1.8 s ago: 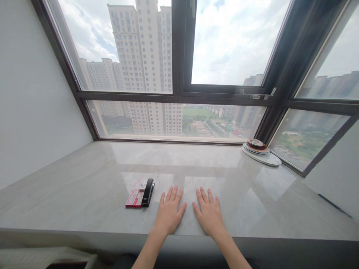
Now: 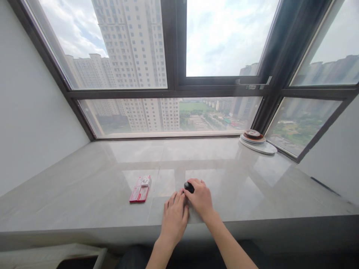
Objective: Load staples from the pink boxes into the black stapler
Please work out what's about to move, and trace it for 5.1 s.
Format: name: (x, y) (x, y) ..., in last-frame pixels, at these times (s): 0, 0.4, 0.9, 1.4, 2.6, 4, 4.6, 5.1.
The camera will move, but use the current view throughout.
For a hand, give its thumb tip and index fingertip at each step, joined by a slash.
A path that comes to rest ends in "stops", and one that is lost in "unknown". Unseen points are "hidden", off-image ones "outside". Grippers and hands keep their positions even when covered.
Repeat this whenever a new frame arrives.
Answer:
black stapler: (189, 188) (197, 185) (197, 185) (197, 185) (197, 185) (196, 186) (199, 188) (187, 190)
pink staple box: (143, 194) (143, 194) (157, 198) (198, 200) (196, 202) stops
strip of metal staples: hidden hidden hidden (191, 200) (194, 199) (187, 190) hidden hidden
left hand: (185, 206)/(188, 194) (180, 200)/(181, 189) (156, 204)/(157, 194) (189, 205)/(190, 192) (188, 201)/(188, 193) (186, 195)/(183, 191) stops
right hand: (187, 188)/(187, 184) (216, 176)/(209, 176) (206, 198)/(206, 196) (202, 194)/(206, 201) (201, 206)/(201, 200) (191, 187)/(191, 188) (211, 183)/(209, 180) (192, 193)/(190, 190)

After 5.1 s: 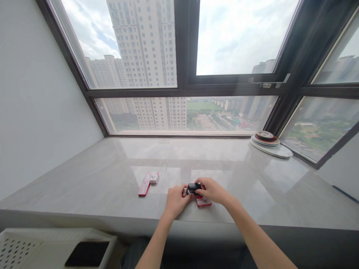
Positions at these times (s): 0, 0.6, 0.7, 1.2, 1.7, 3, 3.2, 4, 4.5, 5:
black stapler: (194, 188) (215, 190) (214, 193) (204, 194) (203, 195) (203, 193) (204, 193) (205, 194) (213, 191) (260, 183)
pink staple box: (204, 202) (187, 197) (186, 198) (198, 203) (198, 203) (198, 203) (198, 203) (198, 203) (209, 202) (257, 194)
pink staple box: (144, 189) (144, 189) (144, 189) (144, 189) (168, 200) (197, 201) (197, 201) (197, 201) (208, 201) (257, 192)
pink staple box: (148, 179) (148, 179) (148, 179) (148, 179) (148, 179) (172, 197) (198, 197) (197, 196) (207, 196) (255, 187)
small white and pink box: (154, 177) (154, 177) (154, 177) (154, 177) (154, 177) (154, 177) (154, 177) (175, 178) (204, 183) (249, 176)
left hand: (192, 195)/(190, 191) (186, 205)/(195, 192) (186, 205)/(190, 190) (177, 191)/(174, 181) (171, 208)/(169, 192) (174, 204)/(174, 190) (199, 207)/(199, 189) (174, 174)/(174, 178) (203, 182)/(202, 182) (249, 174)/(242, 175)
right hand: (199, 191)/(198, 188) (214, 186)/(211, 183) (214, 188)/(210, 185) (204, 190)/(204, 184) (204, 191)/(204, 185) (203, 190)/(203, 185) (204, 190)/(203, 185) (201, 210)/(205, 189) (212, 207)/(208, 194) (259, 197)/(253, 189)

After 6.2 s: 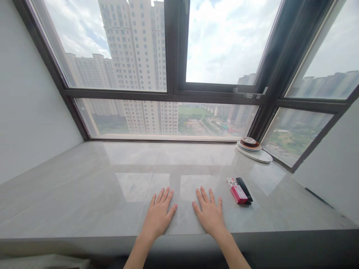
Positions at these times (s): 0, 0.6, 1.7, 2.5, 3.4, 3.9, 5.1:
black stapler: (244, 190) (244, 190) (244, 190) (244, 190) (185, 191) (194, 198) (193, 199)
pink staple box: (241, 201) (241, 201) (241, 201) (241, 201) (178, 202) (170, 196) (170, 196)
pink staple box: (240, 198) (240, 198) (240, 198) (240, 198) (178, 199) (164, 197) hidden
pink staple box: (238, 194) (238, 194) (238, 194) (238, 194) (179, 192) (164, 190) (145, 183)
small white and pink box: (232, 182) (232, 182) (232, 182) (232, 182) (180, 181) (174, 181) (174, 181)
left hand: (175, 206)/(174, 191) (175, 206)/(174, 191) (175, 206)/(175, 192) (175, 206)/(174, 192) (173, 200)/(171, 191) (166, 193)/(161, 188) (160, 192)/(155, 188)

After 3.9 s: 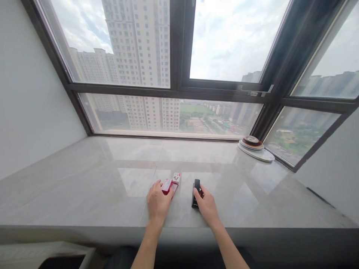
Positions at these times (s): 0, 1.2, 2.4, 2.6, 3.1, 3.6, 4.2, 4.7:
pink staple box: (173, 190) (173, 190) (173, 190) (173, 190) (188, 203) (178, 204) (184, 203) (186, 205)
pink staple box: (167, 191) hidden (144, 189) stops
pink staple box: (167, 185) (148, 177) stops
left hand: (169, 188)/(164, 183) (163, 186)/(158, 182) (178, 210)/(180, 200) (178, 210)/(179, 202) (177, 210)/(179, 202) (177, 212)/(177, 203) (173, 208)/(170, 204) (181, 202)/(182, 197)
right hand: (196, 188)/(195, 190) (196, 189)/(198, 184) (211, 181)/(204, 180) (213, 190)/(209, 196) (197, 197)/(198, 200) (177, 191)/(177, 192) (192, 200)/(192, 203) (205, 196)/(207, 194)

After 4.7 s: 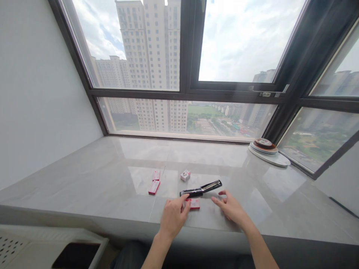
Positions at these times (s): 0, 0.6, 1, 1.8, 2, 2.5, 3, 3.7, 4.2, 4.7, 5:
black stapler: (201, 191) (190, 189) (194, 190) (202, 196) (204, 195) (179, 195) (154, 184) stops
pink staple box: (194, 205) (194, 205) (177, 198) hidden hidden hidden hidden (147, 190) stops
pink staple box: (156, 176) (156, 176) (156, 176) (168, 173) (178, 173) (168, 184) (158, 181) (145, 177) stops
small white and pink box: (185, 176) (185, 176) (185, 176) (185, 176) (186, 174) (174, 186) (149, 177) stops
left hand: (189, 201)/(190, 197) (193, 199)/(190, 197) (182, 198)/(179, 197) (176, 183)/(173, 171) (187, 182)/(187, 172) (174, 196)/(176, 186) (148, 183)/(153, 177) (190, 195)/(190, 183) unknown
right hand: (213, 197)/(215, 196) (187, 189)/(189, 185) (192, 190)/(195, 187) (200, 189)/(199, 187) (203, 187)/(203, 185) (180, 187)/(177, 186) (155, 183)/(154, 177) (206, 199)/(206, 187) (203, 201)/(205, 188) unknown

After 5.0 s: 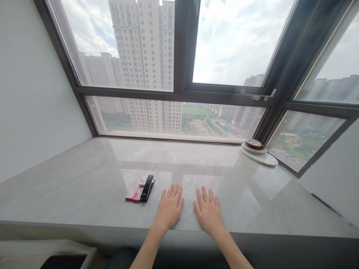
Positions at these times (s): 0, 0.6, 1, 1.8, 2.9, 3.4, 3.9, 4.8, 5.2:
black stapler: (147, 188) (147, 188) (147, 188) (147, 188) (147, 188) (173, 185) (190, 185) (196, 186) (196, 186)
pink staple box: (138, 194) (138, 194) (138, 194) (138, 194) (138, 194) (138, 194) (138, 194) (187, 204) (198, 204)
left hand: (182, 200)/(184, 188) (182, 200)/(184, 188) (182, 200)/(184, 188) (182, 199)/(184, 188) (181, 214)/(184, 199) (180, 214)/(180, 207) (186, 202)/(187, 190) (184, 208)/(186, 195) (189, 209)/(189, 196)

